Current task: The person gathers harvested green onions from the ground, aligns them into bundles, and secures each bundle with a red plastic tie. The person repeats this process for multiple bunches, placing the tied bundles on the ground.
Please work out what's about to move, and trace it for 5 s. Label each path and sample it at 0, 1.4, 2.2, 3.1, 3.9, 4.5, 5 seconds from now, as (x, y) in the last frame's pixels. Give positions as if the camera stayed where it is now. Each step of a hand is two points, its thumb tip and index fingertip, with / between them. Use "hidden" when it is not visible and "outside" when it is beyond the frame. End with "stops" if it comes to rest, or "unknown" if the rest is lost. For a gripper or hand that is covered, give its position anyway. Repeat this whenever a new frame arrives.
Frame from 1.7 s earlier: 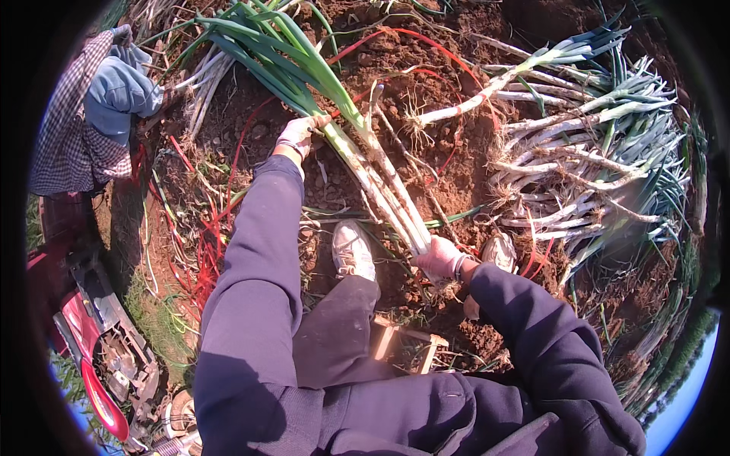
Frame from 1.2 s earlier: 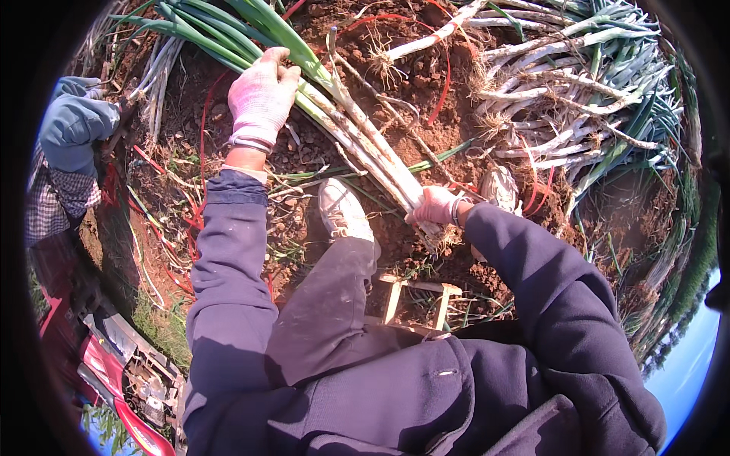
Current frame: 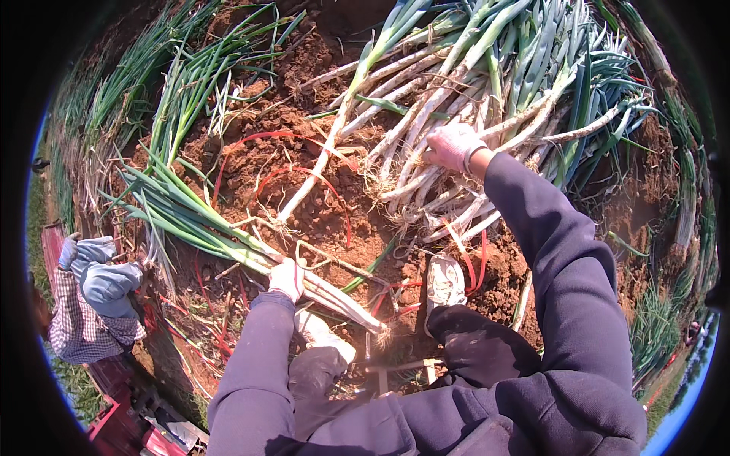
bunch of green onions: (530, 114) (538, 115) (527, 111) (552, 138) (427, 137) (457, 159) (425, 184)
left hand: (309, 269)/(293, 266) (303, 254)/(291, 262) (300, 255)/(288, 260) (420, 179)/(408, 161) (467, 240)/(474, 244) (480, 236)/(479, 231) (393, 132)/(386, 137)
right hand: (430, 162)/(438, 148) (488, 137)/(489, 150) (454, 125)/(453, 126) (526, 197)/(510, 195) (480, 243)/(471, 243) (498, 259)/(490, 263) (457, 312)/(454, 305)

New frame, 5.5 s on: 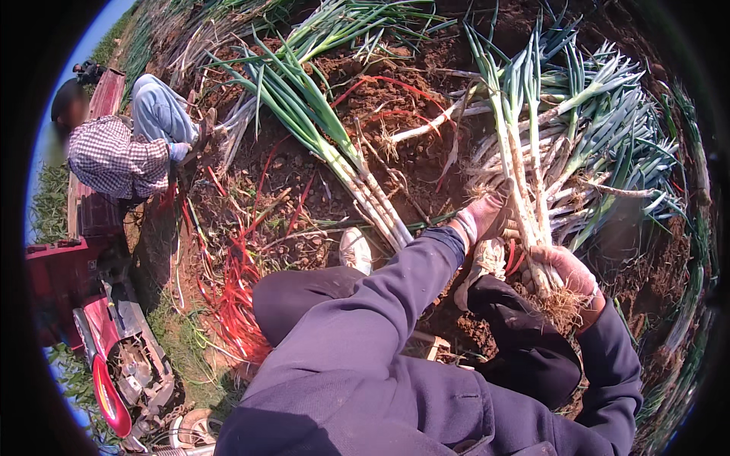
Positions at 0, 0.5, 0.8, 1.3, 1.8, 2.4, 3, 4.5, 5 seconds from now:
bunch of green onions: (519, 154) (380, 118) (344, 144) (368, 152) (382, 151) (390, 158) (409, 154) (413, 154) (413, 149)
left hand: (510, 181)/(513, 189) (330, 16)/(353, 18) (312, 96)/(314, 101) (350, 115)/(341, 115) (374, 124)/(363, 118) (407, 130)/(395, 137) (421, 139)/(419, 127) (399, 132)/(406, 134) (417, 131)/(425, 115)
right hand: (535, 255)/(524, 258) (432, 258)/(449, 234) (409, 242)/(420, 232) (424, 247)/(438, 238) (427, 267)/(442, 264) (416, 268)/(435, 262) (417, 268)/(426, 270) (409, 273)/(436, 278) (451, 231)/(459, 238)

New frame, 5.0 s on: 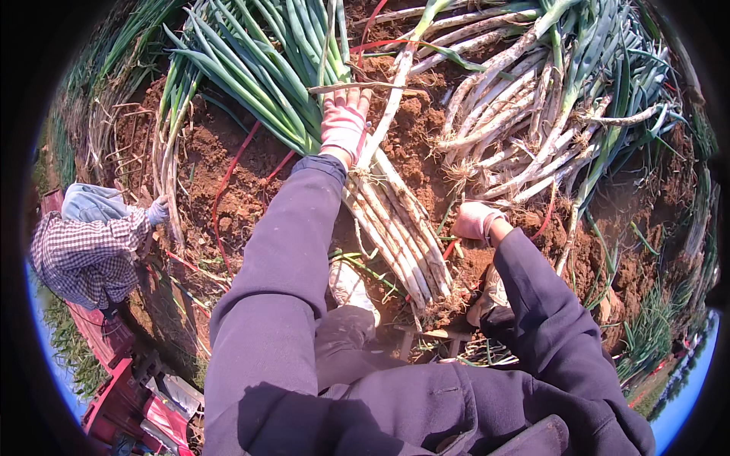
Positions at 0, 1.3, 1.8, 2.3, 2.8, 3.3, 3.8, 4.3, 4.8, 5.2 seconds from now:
bunch of green onions: hidden (602, 148) (572, 121) (586, 136) (633, 189) (550, 146) (561, 163) (530, 172) (525, 166) (578, 193)
left hand: (358, 118)/(361, 93) (455, 93)/(439, 71) (539, 170)/(527, 166) (544, 183)/(543, 184) (644, 163)/(638, 164) (548, 212)/(555, 218) (526, 204)/(552, 222) (520, 216)/(521, 214) (519, 227)/(518, 234) (553, 151)/(578, 157)
right hand: (441, 228)/(453, 228) (555, 207)/(547, 203) (548, 186)/(531, 176) (558, 227)/(554, 219) (587, 279)/(585, 259) (534, 248)/(536, 232) (543, 252)/(552, 242) (525, 266)/(515, 264) (524, 268)/(513, 263) (533, 333)/(539, 303)

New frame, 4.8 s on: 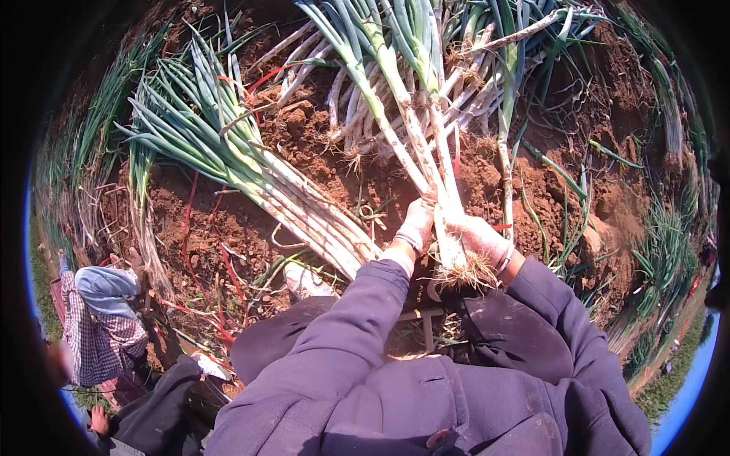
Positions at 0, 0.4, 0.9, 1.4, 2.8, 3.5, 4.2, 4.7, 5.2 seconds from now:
bunch of green onions: (408, 120) (380, 101) (264, 165) (266, 176) (253, 172) stops
bunch of green onions: hidden hidden hidden hidden (437, 54) (428, 108) (449, 112) (454, 118) (466, 86)
left hand: (434, 181)/(443, 191) (379, 85)/(422, 78) (207, 125)/(208, 129) (283, 170)/(277, 151) (275, 184)/(276, 158) (407, 150)/(418, 156) (428, 137)/(427, 140) (449, 205)/(454, 210) (478, 102)/(492, 109)
right hand: (446, 217)/(437, 218) (446, 271)/(448, 239) (334, 268)/(351, 242) (355, 279)/(372, 261) (427, 82)/(438, 82) (416, 182)/(423, 167) (449, 225)/(443, 227) (445, 216)/(439, 222) (458, 253)/(461, 241)

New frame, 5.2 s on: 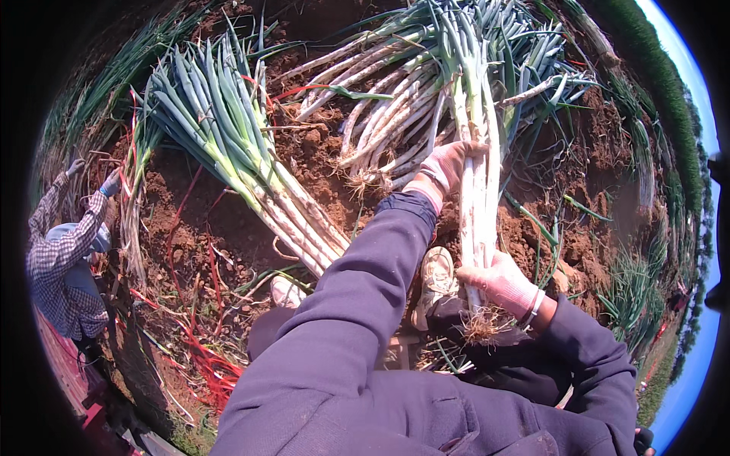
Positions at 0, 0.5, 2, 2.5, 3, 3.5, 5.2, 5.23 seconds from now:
bunch of green onions: (477, 137) (358, 131) (295, 182) (299, 182) (288, 164) (277, 164) stops
bunch of green onions: hidden hidden hidden (445, 143) (445, 143) (445, 143) (468, 136) (467, 136)
left hand: (482, 151)/(492, 159) (340, 66)/(362, 62) (312, 211)/(316, 194) (315, 207)/(317, 198) (283, 171)/(283, 159) (264, 148)/(268, 149) (446, 185)/(442, 178) (451, 178)/(447, 172)
right hand: (455, 274)/(456, 266) (393, 315)/(409, 288) (354, 269)/(370, 261) (357, 255)/(365, 251) (321, 284)/(351, 232) (320, 285)/(351, 234) (503, 247)/(503, 254) (520, 240)/(515, 247)

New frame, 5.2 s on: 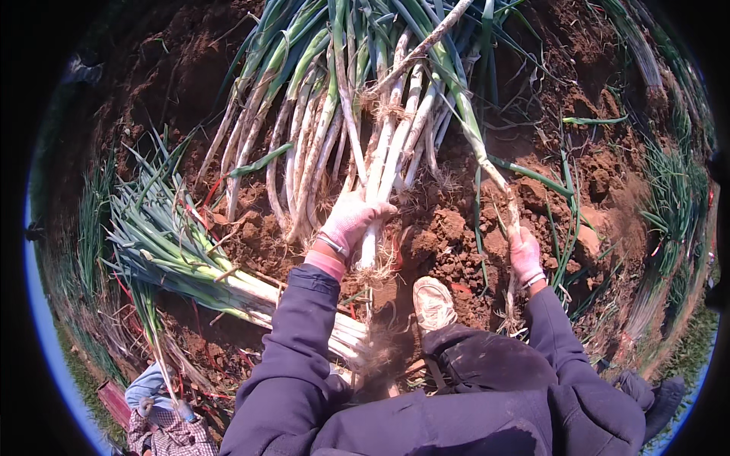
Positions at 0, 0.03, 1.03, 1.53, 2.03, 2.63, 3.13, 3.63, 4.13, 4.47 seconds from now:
bunch of green onions: (394, 131) (388, 137) (541, 293) hidden (291, 274) (292, 284) (309, 260) (297, 286) (324, 259) (328, 237)
left hand: (391, 214)/(386, 203) (387, 213)/(384, 201) (398, 276)/(408, 276) (379, 278)/(397, 283) (341, 286)/(364, 278) (358, 302)/(380, 282) (352, 296)/(367, 277) (278, 293)/(289, 296) (375, 284)/(389, 286) (393, 280)/(398, 276)
right hand: (501, 234)/(505, 238) (518, 221)/(516, 229) (558, 415)/(560, 404) unknown

